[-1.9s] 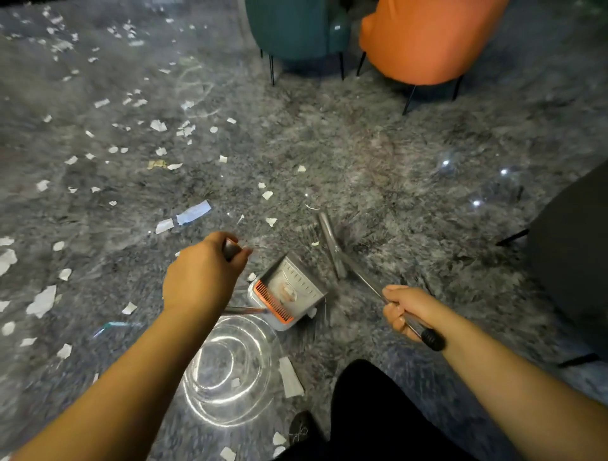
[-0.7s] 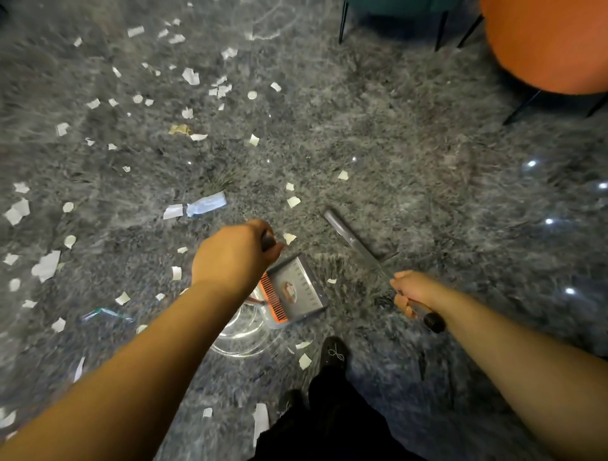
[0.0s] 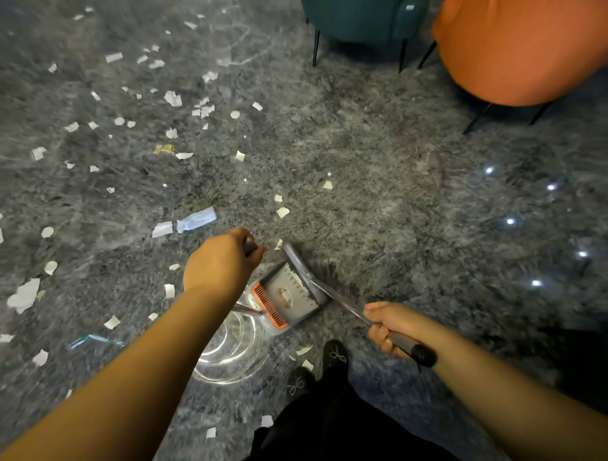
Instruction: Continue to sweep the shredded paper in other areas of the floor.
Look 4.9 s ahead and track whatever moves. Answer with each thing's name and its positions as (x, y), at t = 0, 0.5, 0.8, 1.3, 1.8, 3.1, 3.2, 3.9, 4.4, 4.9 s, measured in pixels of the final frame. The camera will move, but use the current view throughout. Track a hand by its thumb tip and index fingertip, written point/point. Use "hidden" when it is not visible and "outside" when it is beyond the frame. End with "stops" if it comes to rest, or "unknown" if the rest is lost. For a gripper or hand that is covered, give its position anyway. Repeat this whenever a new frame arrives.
gray long-handled dustpan with orange comb: (285, 298) (250, 253) (256, 199) (257, 164) (250, 169) (195, 242) (194, 244) (186, 185) (206, 45) outside
gray broom with metal handle: (315, 281) (328, 200) (336, 153) (330, 130) (291, 156) (248, 202) (245, 210) (224, 182) (240, 64) outside
left hand: (262, 244)/(249, 249) (209, 198)/(195, 206) (224, 155)/(210, 163) (230, 130)/(216, 135) (227, 130)/(214, 137) (144, 198)/(132, 212) (144, 200)/(132, 214) (125, 150)/(116, 162) (156, 14)/(147, 19) outside
right hand: (365, 315)/(361, 311) (362, 224)/(357, 223) (365, 165)/(360, 171) (354, 139)/(352, 145) (328, 166)/(325, 166) (283, 201)/(279, 201) (280, 211)/(276, 211) (276, 178)/(272, 180) (280, 68)/(279, 73) (257, 5)/(255, 8)

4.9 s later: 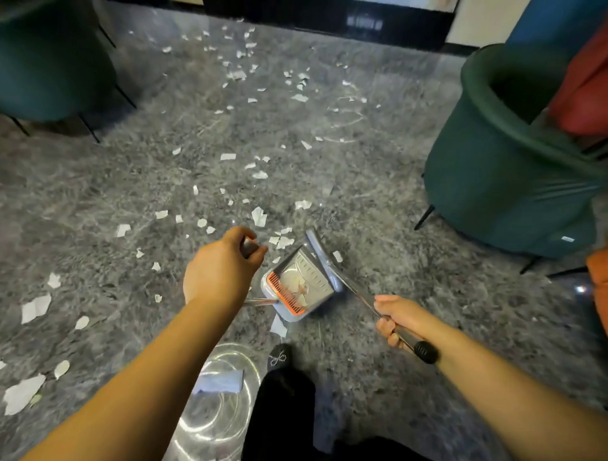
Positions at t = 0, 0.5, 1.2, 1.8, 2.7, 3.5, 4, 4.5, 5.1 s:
gray long-handled dustpan with orange comb: (297, 284) (305, 155) (365, 54) (364, 8) outside outside outside outside outside
gray broom with metal handle: (335, 270) (337, 178) (377, 84) (375, 41) (381, 1) (384, 8) (381, 21) (358, 19) (350, 4)
left hand: (264, 245)/(251, 239) (288, 127)/(282, 122) (350, 33)/(344, 31) outside outside outside outside outside outside
right hand: (376, 305)/(372, 297) (363, 207)/(361, 205) (399, 103)/(395, 102) (396, 54)/(391, 55) (397, 11)/(394, 6) (396, 11)/(394, 17) (394, 24)/(391, 25) (374, 24)/(372, 22) (368, 7)/(366, 4)

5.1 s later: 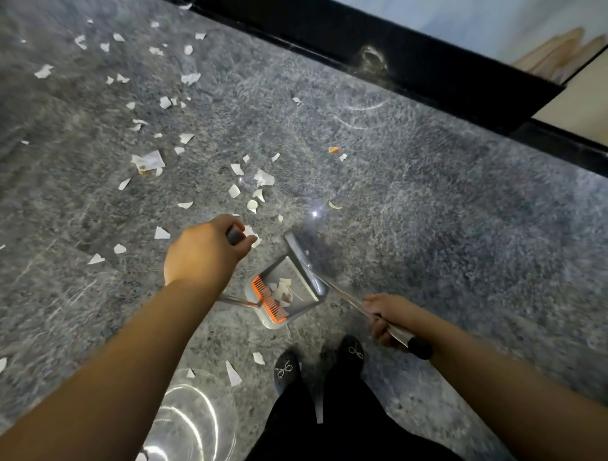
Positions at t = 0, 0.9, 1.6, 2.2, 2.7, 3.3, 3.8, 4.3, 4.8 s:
gray long-handled dustpan with orange comb: (281, 292) (307, 176) (307, 182) (302, 215) (250, 212) (216, 163) (207, 155) (209, 166) (212, 196)
gray broom with metal handle: (315, 272) (368, 153) (337, 180) (325, 197) (301, 159) (270, 93) (247, 115) (237, 164) (232, 190)
left hand: (255, 235)/(240, 233) (282, 141)/(270, 140) (281, 141)/(268, 144) (260, 174)/(249, 177) (186, 171)/(174, 181) (155, 132)/(146, 143) (154, 130)/(146, 142) (157, 139)/(149, 149) (143, 176)/(132, 187)
right hand: (364, 306)/(359, 304) (404, 175)/(402, 173) (380, 198)/(372, 196) (374, 207)/(368, 214) (343, 164)/(339, 161) (301, 93)/(300, 93) (279, 115)/(278, 117) (282, 161)/(277, 168) (278, 170)/(271, 174)

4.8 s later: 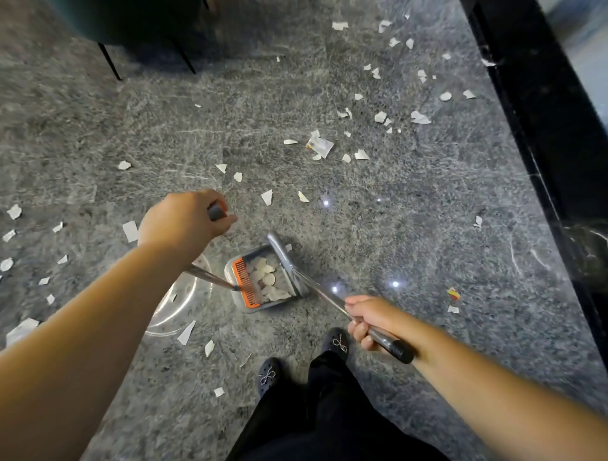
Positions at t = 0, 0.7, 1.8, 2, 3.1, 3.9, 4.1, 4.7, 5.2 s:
gray long-handled dustpan with orange comb: (261, 278) (207, 316) (204, 319) (248, 308) (598, 317) (602, 298) (599, 278) (607, 182) outside
gray broom with metal handle: (297, 273) (294, 274) (278, 277) (323, 275) outside (564, 308) (571, 287) outside outside
small orange scrap: (453, 294) (453, 294) (453, 294) (453, 294) (453, 294) (552, 281) outside outside outside
left hand: (235, 213)/(221, 211) (185, 245)/(167, 247) (178, 237)/(163, 235) (243, 232)/(227, 225) outside outside outside outside/(605, 125) outside
right hand: (347, 308)/(341, 298) (327, 308)/(323, 298) (319, 322)/(319, 309) (358, 328)/(357, 314) outside (607, 368)/(585, 358) outside/(594, 347) outside outside

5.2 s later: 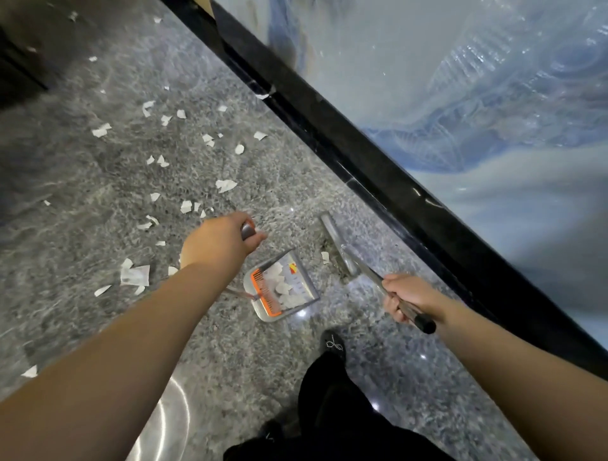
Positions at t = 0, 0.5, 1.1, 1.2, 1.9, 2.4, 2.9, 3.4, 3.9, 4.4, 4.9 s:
gray long-handled dustpan with orange comb: (281, 286) (294, 259) (232, 246) (212, 238) (107, 178) (88, 134) (78, 117) (69, 124) (35, 163) outside outside
gray broom with metal handle: (349, 253) (326, 254) (282, 221) (269, 209) (199, 142) (172, 106) (151, 112) (119, 142) (98, 152) (85, 183) (80, 226)
small orange scrap: (293, 268) (305, 242) (233, 231) (212, 223) (104, 165) (84, 124) (77, 109) hidden hidden hidden hidden
left hand: (262, 230)/(248, 230) (274, 209)/(259, 210) (181, 208)/(169, 213) (155, 203)/(143, 209) (48, 144)/(36, 154) (36, 101)/(27, 111) (36, 85)/(25, 96) (33, 96)/(23, 106) outside outside outside
right hand: (384, 286)/(376, 283) (369, 278)/(364, 281) (330, 244)/(325, 248) (318, 230)/(311, 229) (235, 153)/(239, 159) (204, 105)/(206, 110) (186, 113)/(180, 114) (160, 128)/(156, 131) (138, 143)/(142, 147) (120, 171)/(124, 174) (116, 211)/(122, 217)

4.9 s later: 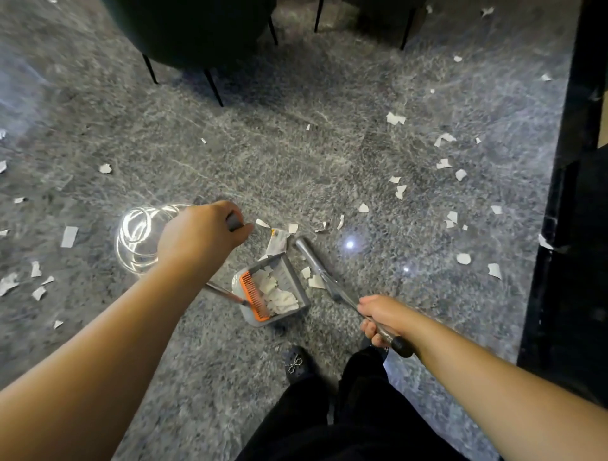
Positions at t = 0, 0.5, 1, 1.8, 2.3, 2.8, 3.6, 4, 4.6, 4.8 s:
gray long-handled dustpan with orange comb: (270, 291) (254, 298) (214, 287) (192, 240) (187, 251) (198, 273) (318, 209) (334, 178) (319, 179) (306, 191)
gray broom with metal handle: (325, 275) (293, 273) (302, 226) (271, 190) (230, 245) (246, 244) (384, 184) (404, 162) (345, 197) (325, 205)
white printed wrapper with orange corner: (277, 241) (277, 241) (277, 241) (277, 241) (212, 257) (201, 285) hidden hidden hidden hidden
left hand: (250, 222)/(233, 224) (217, 240)/(201, 242) (139, 216)/(121, 221) (143, 180)/(127, 188) (141, 194)/(124, 203) (142, 223)/(127, 228) (294, 152)/(278, 154) (299, 118)/(283, 120) (304, 116)/(288, 123) (295, 128)/(279, 134)
right hand: (361, 310)/(355, 306) (354, 297)/(346, 293) (351, 248)/(344, 246) (306, 199)/(305, 204) (280, 243)/(274, 249) (307, 257)/(300, 254) (427, 210)/(420, 207) (435, 180)/(428, 181) (381, 221)/(373, 223) (373, 229)/(365, 226)

